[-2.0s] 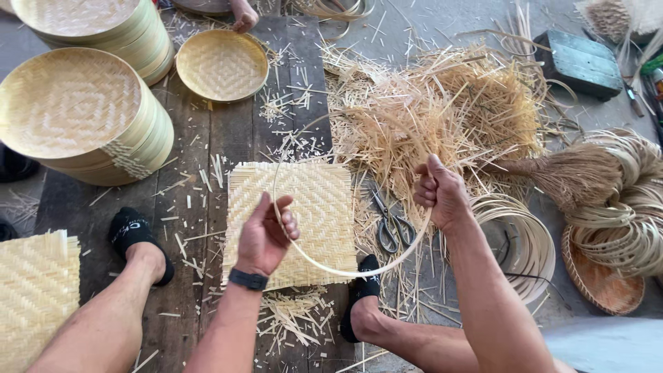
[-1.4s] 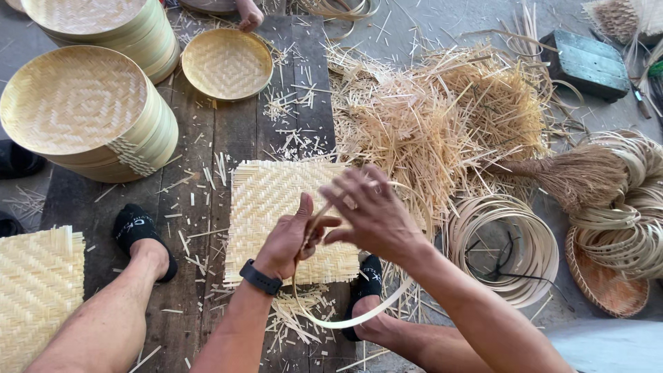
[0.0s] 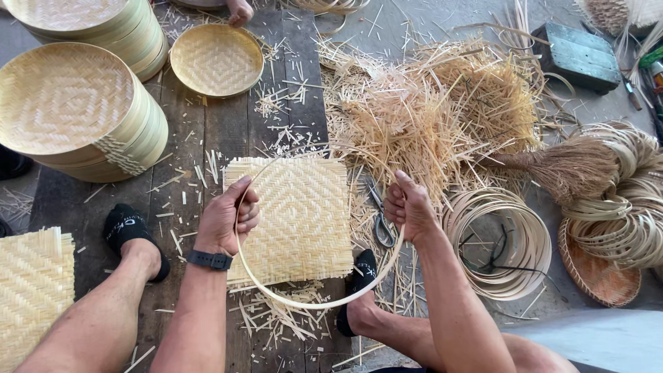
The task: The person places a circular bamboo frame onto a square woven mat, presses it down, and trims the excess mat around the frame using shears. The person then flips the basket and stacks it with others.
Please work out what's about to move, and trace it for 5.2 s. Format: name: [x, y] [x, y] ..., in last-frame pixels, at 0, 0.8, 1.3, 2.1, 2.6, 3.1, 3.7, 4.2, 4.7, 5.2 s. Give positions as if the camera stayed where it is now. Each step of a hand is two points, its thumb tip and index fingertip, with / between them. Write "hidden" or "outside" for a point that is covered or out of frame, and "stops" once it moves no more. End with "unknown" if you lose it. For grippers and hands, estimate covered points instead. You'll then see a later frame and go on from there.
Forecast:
circular bamboo hoop: [319, 228] [290, 209] [289, 223] [289, 222] [290, 220] [292, 224] [297, 228] [295, 232] [294, 231] [288, 227]
left hand: [244, 177]/[249, 197] [228, 202]/[223, 198] [238, 225]/[230, 221] [239, 220]/[234, 220] [243, 219]/[239, 219] [294, 177]/[287, 161] [300, 174]/[300, 176] [299, 173]/[294, 182] [282, 166]/[275, 181] [254, 178]/[253, 187]
right hand: [399, 170]/[406, 195] [345, 203]/[349, 197] [345, 214]/[347, 211] [342, 214]/[344, 211] [342, 212]/[346, 209] [317, 235]/[329, 210] [281, 228]/[284, 212] [316, 170]/[318, 175] [328, 185]/[327, 209] [310, 204]/[319, 190]

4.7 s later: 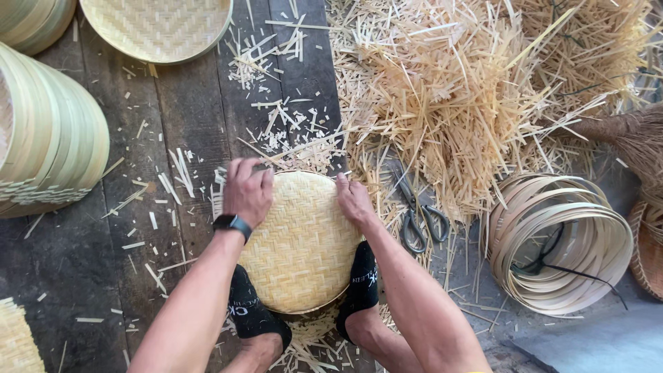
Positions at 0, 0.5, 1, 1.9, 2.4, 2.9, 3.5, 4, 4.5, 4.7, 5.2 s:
circular bamboo hoop: [299, 241] [291, 241] [298, 241] [292, 233] [304, 238] [304, 248] [302, 256] [303, 243] [304, 249] [304, 248] [304, 254]
square woven bamboo mat: [299, 240] [290, 240] [297, 240] [292, 232] [303, 236] [304, 246] [303, 254] [307, 243] [307, 249] [307, 249] [306, 255]
round wooden mold with handle: hidden hidden hidden hidden [304, 233] [304, 247] [302, 255] [303, 243] [304, 248] stops
metal shears: [417, 214] [417, 214] [417, 214] [417, 214] [417, 214] [417, 214] [415, 214] [416, 255] [392, 232] [372, 217] [371, 221]
left hand: [275, 165]/[267, 177] [237, 180]/[239, 183] [243, 194]/[229, 180] [208, 219]/[225, 220] [210, 228]/[242, 217] [292, 256]/[258, 227] [328, 232]/[276, 221] [350, 250]/[321, 210] [343, 265]/[329, 216] [341, 266]/[327, 218] [334, 277]/[333, 227]
right hand: [340, 169]/[339, 198] [318, 208]/[328, 189] [286, 291]/[273, 261] [365, 189]/[343, 194] [389, 202]/[362, 197] [310, 227]/[291, 198] [412, 220]/[432, 206] [403, 263]/[419, 254] [399, 240]/[409, 230] [380, 228]/[398, 215] [375, 229]/[390, 219]

